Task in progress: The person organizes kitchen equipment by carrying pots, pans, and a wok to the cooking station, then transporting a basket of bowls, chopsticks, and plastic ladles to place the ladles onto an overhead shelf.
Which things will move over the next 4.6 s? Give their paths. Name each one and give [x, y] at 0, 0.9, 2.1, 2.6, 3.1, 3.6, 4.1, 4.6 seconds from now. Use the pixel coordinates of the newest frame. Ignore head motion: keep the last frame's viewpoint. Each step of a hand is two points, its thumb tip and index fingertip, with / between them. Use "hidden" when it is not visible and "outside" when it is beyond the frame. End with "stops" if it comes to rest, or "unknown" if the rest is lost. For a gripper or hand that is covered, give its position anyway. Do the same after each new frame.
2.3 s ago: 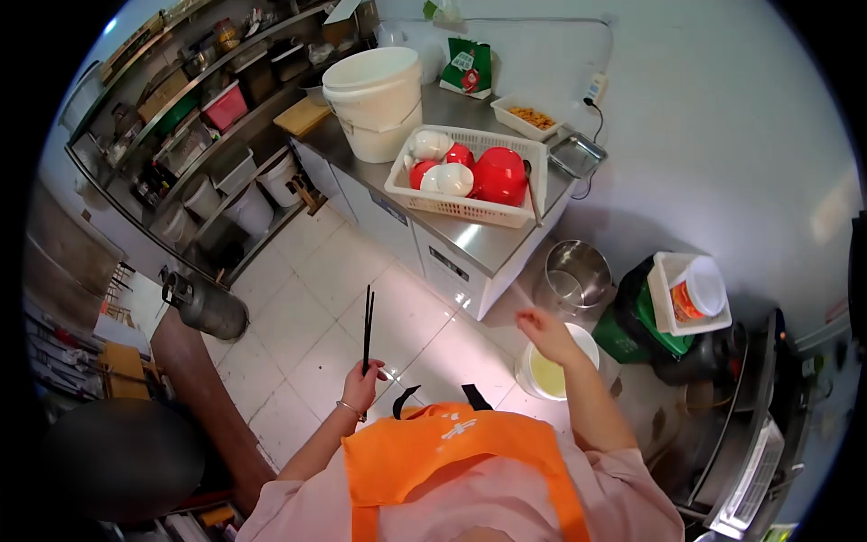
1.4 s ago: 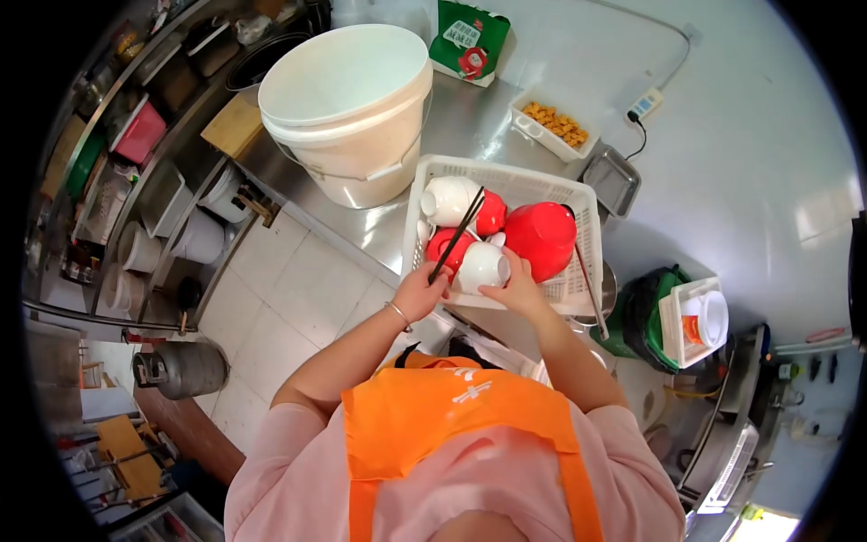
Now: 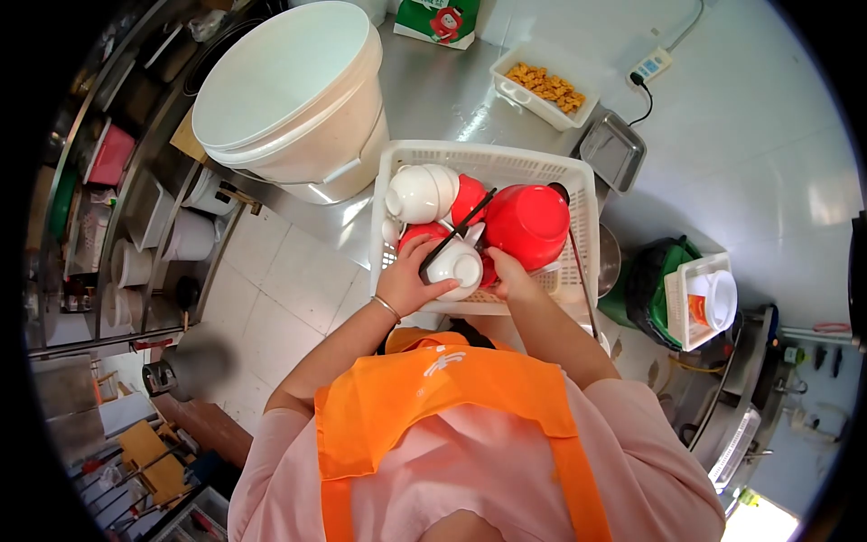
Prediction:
pair of long black chopsticks: [451, 237] [450, 239] [486, 258] [507, 226] [487, 222] [561, 259] [576, 265] [587, 300]
stack of red plastic ladles: [526, 226] [531, 219] [535, 216] [538, 212] [540, 209] [542, 210] [547, 206] [551, 206]
small bowl stack with white outer bowl: [455, 268] [455, 267] [479, 264] [496, 259] stops
left hand: [454, 282]/[437, 239] [454, 282]/[436, 240] [492, 280]/[474, 240] [498, 257]/[492, 248] [496, 250]/[496, 250] [551, 281]/[552, 249] [557, 275]/[560, 249] [564, 301]/[574, 272]
right hand: [486, 245]/[480, 248] [508, 229]/[491, 230] [542, 241]/[523, 241] [563, 237]/[534, 231] [580, 229]/[548, 215] [584, 236]/[555, 216] [594, 229]/[565, 205] [608, 235]/[570, 206]

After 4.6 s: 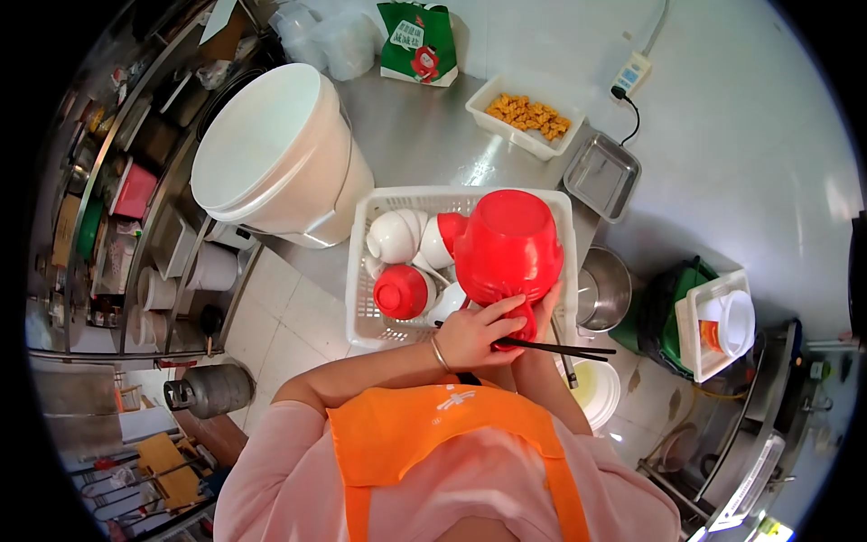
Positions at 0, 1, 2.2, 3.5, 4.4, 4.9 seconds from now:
pair of long black chopsticks: [535, 346] [510, 349] [465, 346] [484, 383] hidden hidden
stack of red plastic ladles: [509, 252] [480, 237] [475, 229] [556, 459] outside outside
left hand: [513, 346]/[519, 318] [491, 349]/[491, 312] [414, 323]/[467, 284] [505, 380]/[489, 396] unknown
right hand: [567, 278]/[527, 251] [533, 255]/[491, 236] [557, 250]/[494, 222] [571, 528]/[582, 489] outside outside

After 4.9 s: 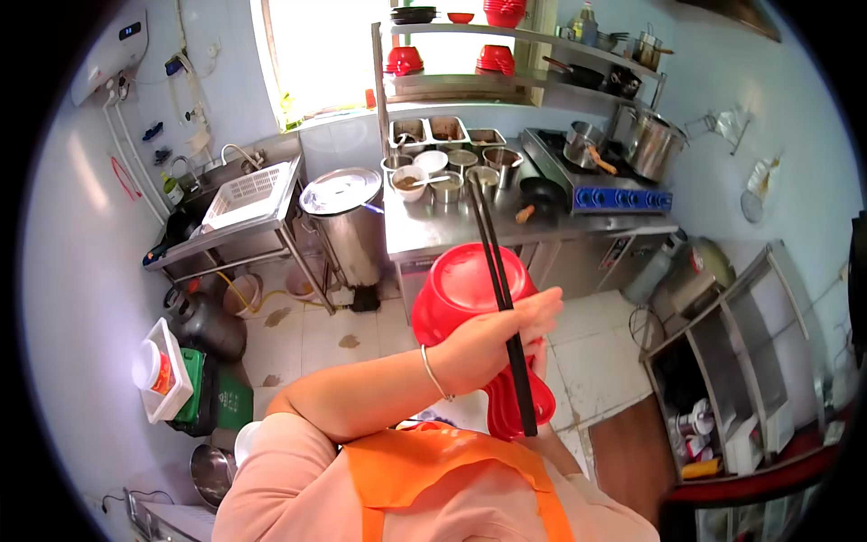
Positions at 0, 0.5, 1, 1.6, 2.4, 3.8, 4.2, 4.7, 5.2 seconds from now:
pair of long black chopsticks: [505, 309] [427, 194] [392, 142] [387, 141] [384, 147] [380, 156] [381, 166] [380, 186] [378, 181]
stack of red plastic ladles: [474, 309] [493, 172] [493, 78] [478, 56] [468, 57] [453, 50] [450, 61] stops
left hand: [538, 302]/[558, 293] [431, 160]/[458, 166] [392, 135]/[408, 136] [386, 136]/[399, 137] [384, 144]/[397, 144] [383, 153]/[395, 153] [378, 159]/[390, 159] [378, 174]/[389, 177] [389, 186]/[396, 191]
right hand: [550, 328]/[510, 309] [536, 177]/[510, 164] [524, 85]/[508, 77] [503, 64]/[491, 59] [488, 63]/[479, 60] [463, 56]/[461, 56] [467, 63]/[465, 64] [404, 187]/[401, 197] [407, 187]/[404, 193]

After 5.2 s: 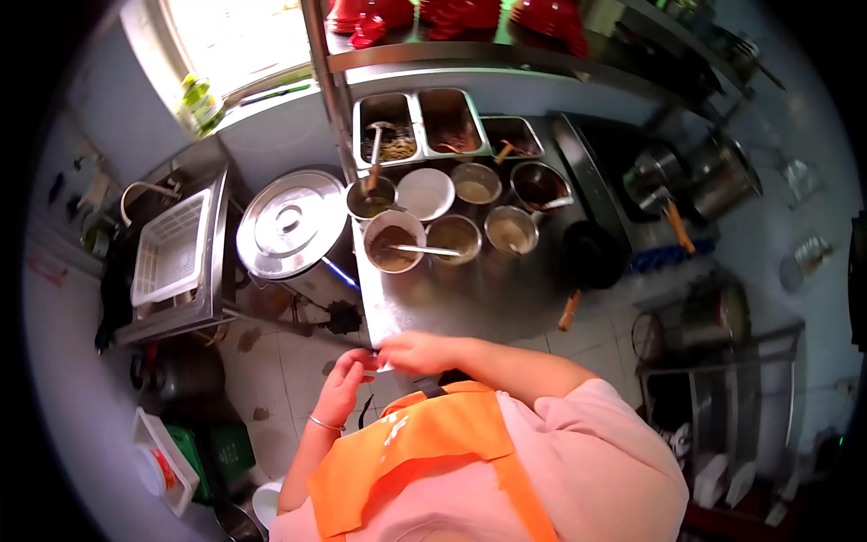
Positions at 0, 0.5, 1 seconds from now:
pair of long black chopsticks: [332, 340] [601, 288] hidden
left hand: [355, 357]/[370, 350] [366, 357]/[377, 355] [323, 396]/[334, 393]
right hand: [390, 352]/[385, 359] [595, 286]/[588, 291] [589, 279]/[593, 285]

